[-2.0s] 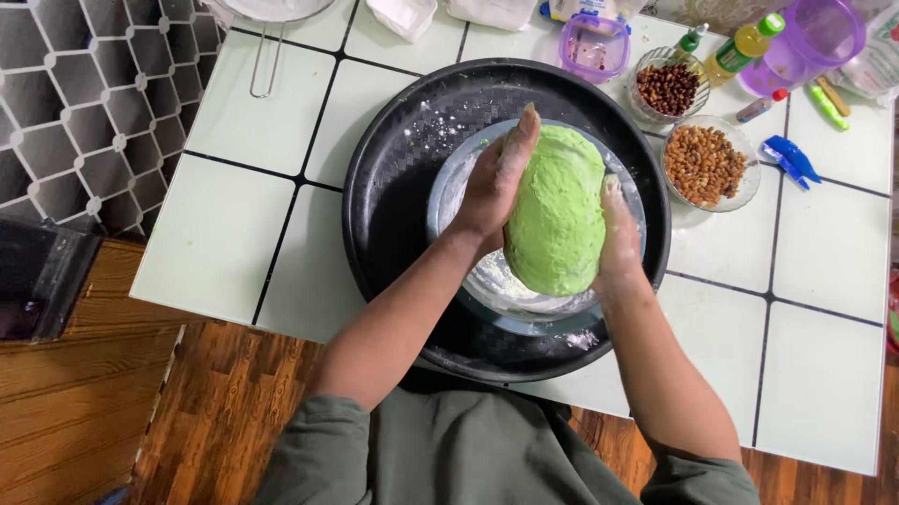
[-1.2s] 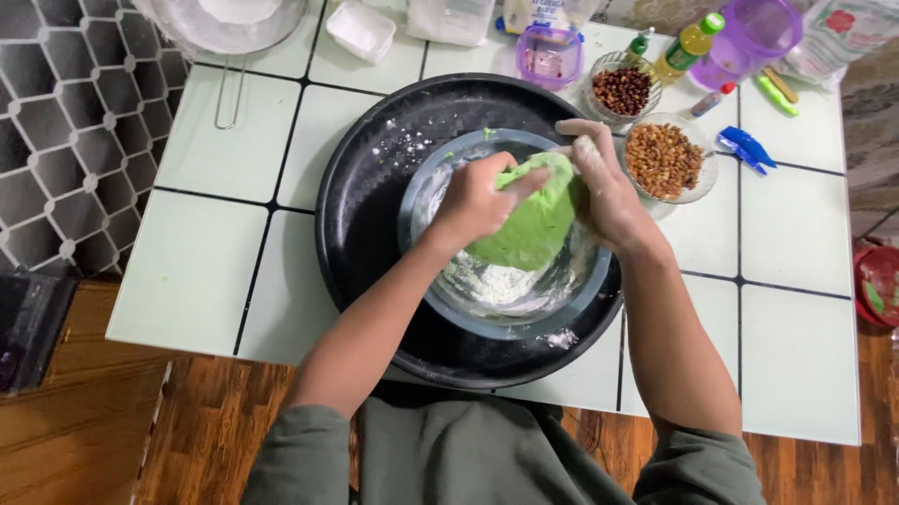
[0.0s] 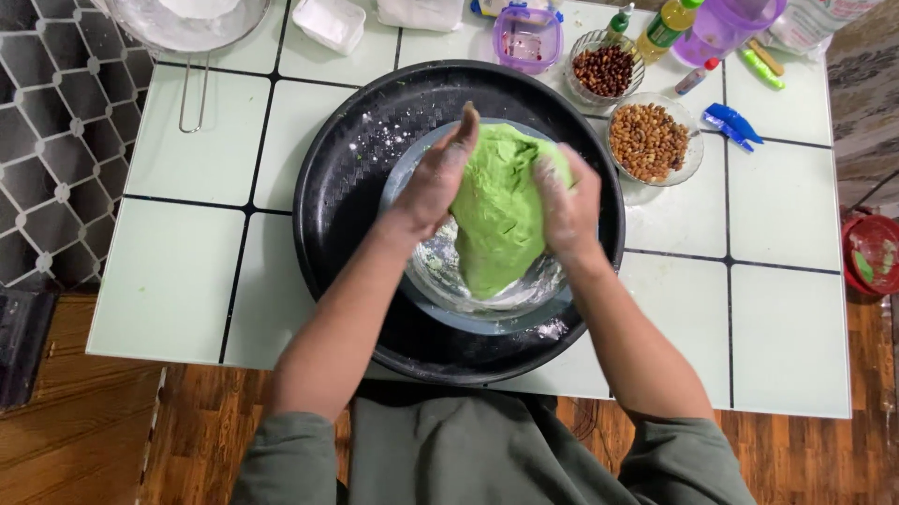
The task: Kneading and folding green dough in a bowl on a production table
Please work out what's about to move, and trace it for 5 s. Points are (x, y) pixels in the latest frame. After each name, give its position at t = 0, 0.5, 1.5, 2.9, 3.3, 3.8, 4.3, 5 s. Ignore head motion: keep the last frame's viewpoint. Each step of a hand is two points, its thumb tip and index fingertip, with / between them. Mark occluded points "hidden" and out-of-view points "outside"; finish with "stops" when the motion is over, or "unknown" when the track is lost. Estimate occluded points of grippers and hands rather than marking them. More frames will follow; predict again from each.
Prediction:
green dough: (503, 205) (502, 201) (483, 255) (478, 245) (482, 247) (480, 233) (484, 243) (487, 230)
left hand: (476, 104)/(488, 118) (536, 164)/(501, 159) (469, 280)/(467, 274) (407, 171)/(408, 143) stops
right hand: (532, 159)/(530, 171) (541, 129)/(529, 144) (481, 245)/(482, 187) (470, 226)/(467, 177) (437, 247)/(437, 194) (450, 204)/(463, 184) (501, 287)/(520, 280) (467, 207)/(471, 177)

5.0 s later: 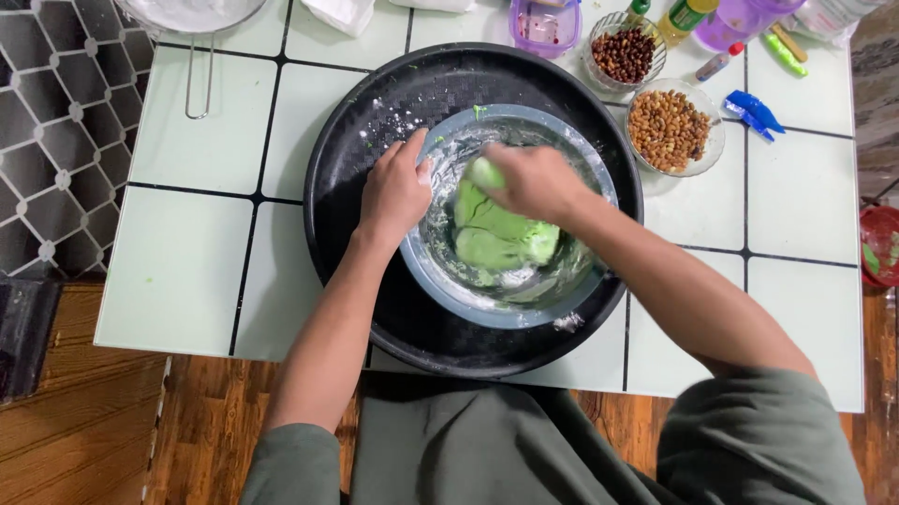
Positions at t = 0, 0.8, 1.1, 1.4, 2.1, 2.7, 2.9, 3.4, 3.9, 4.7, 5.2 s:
green dough: (503, 220) (498, 238) (499, 214) (509, 232) (506, 242) (517, 178) (492, 194) (514, 176) (503, 213) (488, 226) (487, 226)
left hand: (421, 159)/(422, 129) (424, 162)/(425, 131) (423, 163)/(425, 131) (424, 162)/(425, 130) (423, 166)/(425, 131) (539, 193)/(511, 138) (473, 145)/(460, 142) (468, 140)/(464, 98) (455, 166)/(451, 162) (423, 169)/(424, 131) (421, 166)/(423, 127)
right hand: (482, 197)/(487, 165) (448, 241)/(448, 196) (475, 185)/(486, 162) (533, 274)/(511, 239) (448, 232)/(448, 212) (545, 123)/(539, 114) (516, 191)/(517, 155) (594, 177)/(582, 142) (495, 249)/(496, 224) (436, 230)/(434, 192) (507, 260)/(498, 204)

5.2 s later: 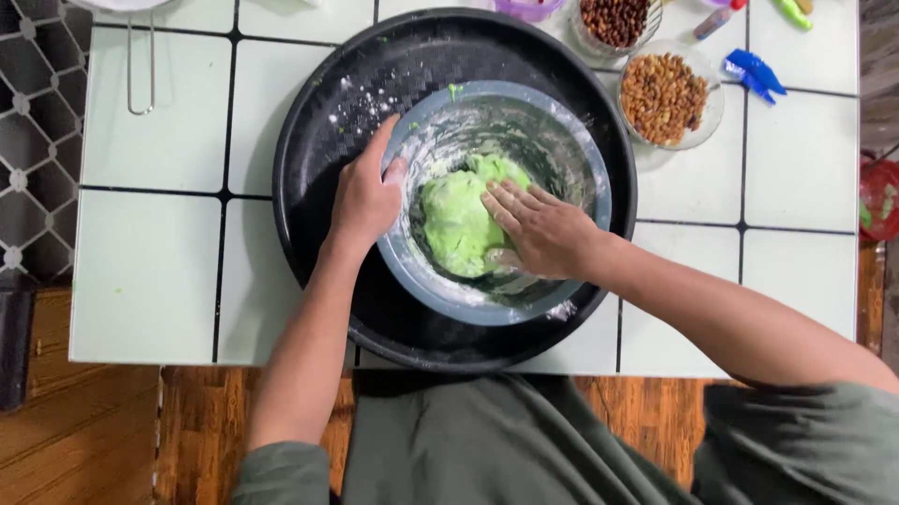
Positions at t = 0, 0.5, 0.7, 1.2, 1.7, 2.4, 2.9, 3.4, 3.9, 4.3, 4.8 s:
green dough: (472, 217) (475, 213) (470, 218) (468, 226) (473, 225) (472, 219) (495, 214) (503, 192) (525, 160) (485, 219) (479, 229)
left hand: (396, 157)/(396, 113) (398, 157)/(398, 111) (398, 161)/(398, 115) (397, 160)/(395, 118) (399, 163)/(396, 119) (418, 156)/(418, 116) (521, 208)/(496, 183) (491, 151)/(492, 104) (535, 170)/(496, 153) (465, 166)/(472, 145) (479, 183)/(487, 152)
right hand: (494, 253)/(482, 193) (448, 277)/(421, 228) (439, 233)/(444, 244) (475, 240)/(484, 153) (504, 243)/(525, 177) (512, 226)/(494, 185) (514, 235)/(493, 159) (511, 145)/(524, 145) (555, 136)/(559, 144) (522, 192)/(517, 150) (479, 222)/(491, 190)

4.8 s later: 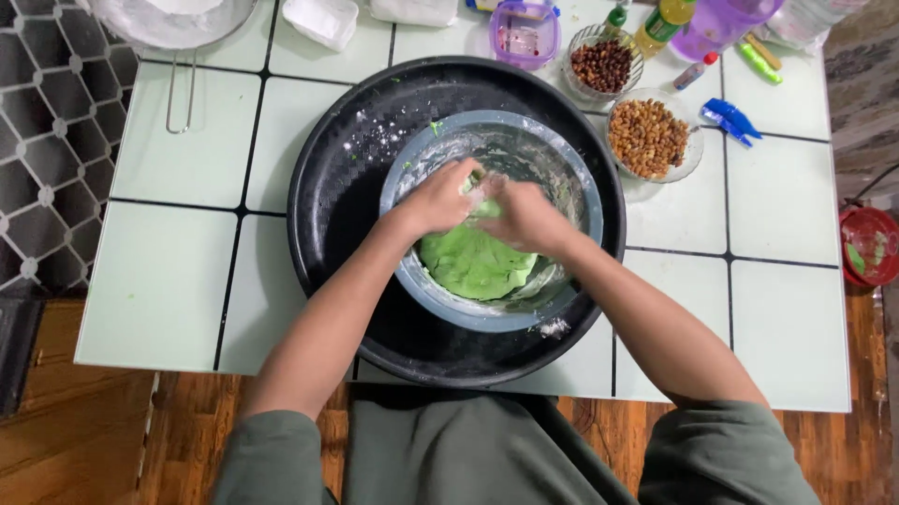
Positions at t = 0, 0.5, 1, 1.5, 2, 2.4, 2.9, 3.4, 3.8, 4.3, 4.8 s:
green dough: (478, 245) (478, 229) (484, 222) (482, 245) (479, 230) (485, 212) (479, 239) (481, 238) (478, 235) (477, 240) (480, 244)
left hand: (477, 201)/(485, 174) (538, 167)/(507, 179) (466, 196)/(462, 182) (421, 161)/(425, 127) (419, 163)/(426, 127) (411, 163)/(421, 126) (416, 161)/(423, 126) (417, 163)/(426, 128) stops
right hand: (478, 239)/(488, 210) (498, 238)/(490, 203) (504, 282)/(508, 261) (478, 231)/(495, 195) (473, 201)/(483, 173) (490, 264)/(479, 243) (465, 259)/(467, 206) (447, 246)/(439, 200) (433, 288)/(420, 242) (485, 237)/(497, 180) (473, 219)/(483, 188)

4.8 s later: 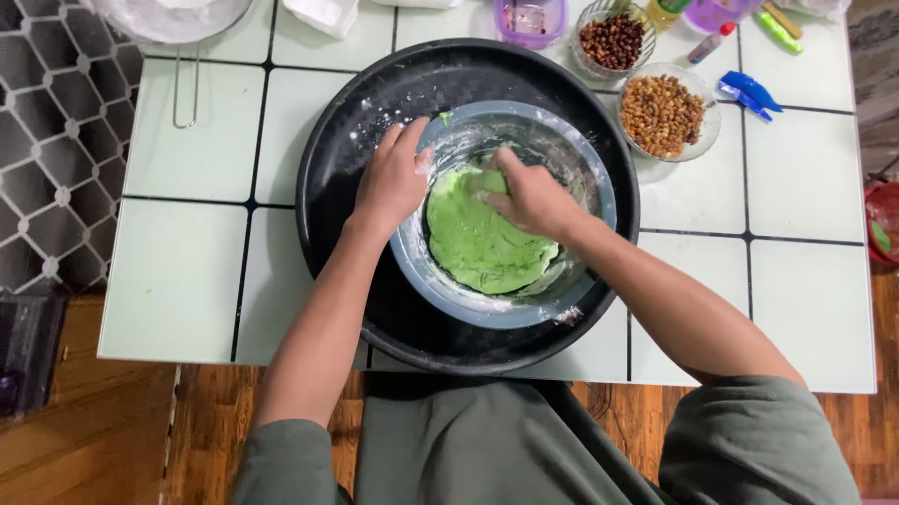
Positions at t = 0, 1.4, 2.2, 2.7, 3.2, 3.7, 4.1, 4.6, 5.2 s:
right hand: (479, 205)/(489, 173) (509, 229)/(498, 183) (480, 169)/(464, 163) (465, 185)/(471, 184) (474, 190)/(476, 201) (483, 195)/(499, 192) (493, 183)/(465, 176) (451, 227)/(443, 193) (464, 197)/(464, 179)

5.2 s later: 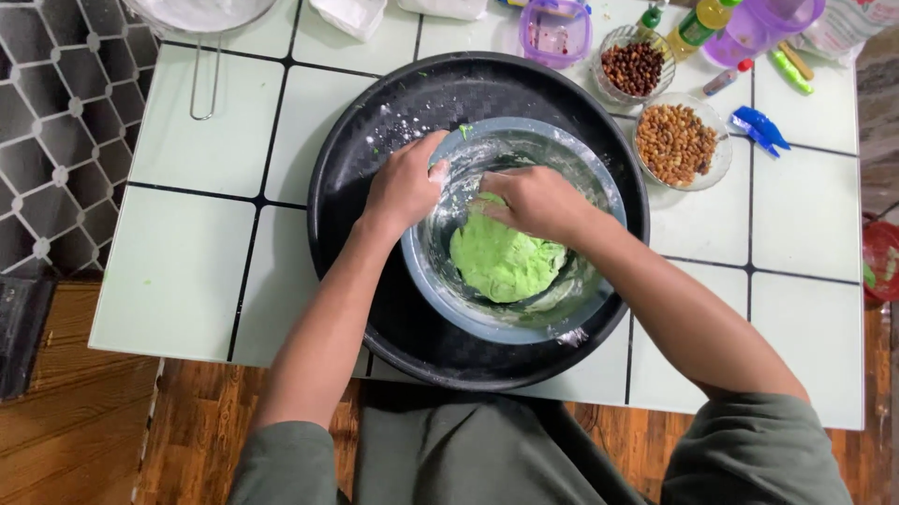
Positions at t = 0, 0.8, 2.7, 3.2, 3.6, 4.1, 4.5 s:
left hand: (443, 162)/(442, 133) (520, 225)/(508, 209) (514, 264)/(522, 230) (520, 251)/(522, 234) (534, 273)/(541, 230) (516, 217)/(495, 177) (535, 224)/(494, 193)
right hand: (482, 213)/(483, 195) (497, 200)/(508, 182) outside/(870, 315) unknown

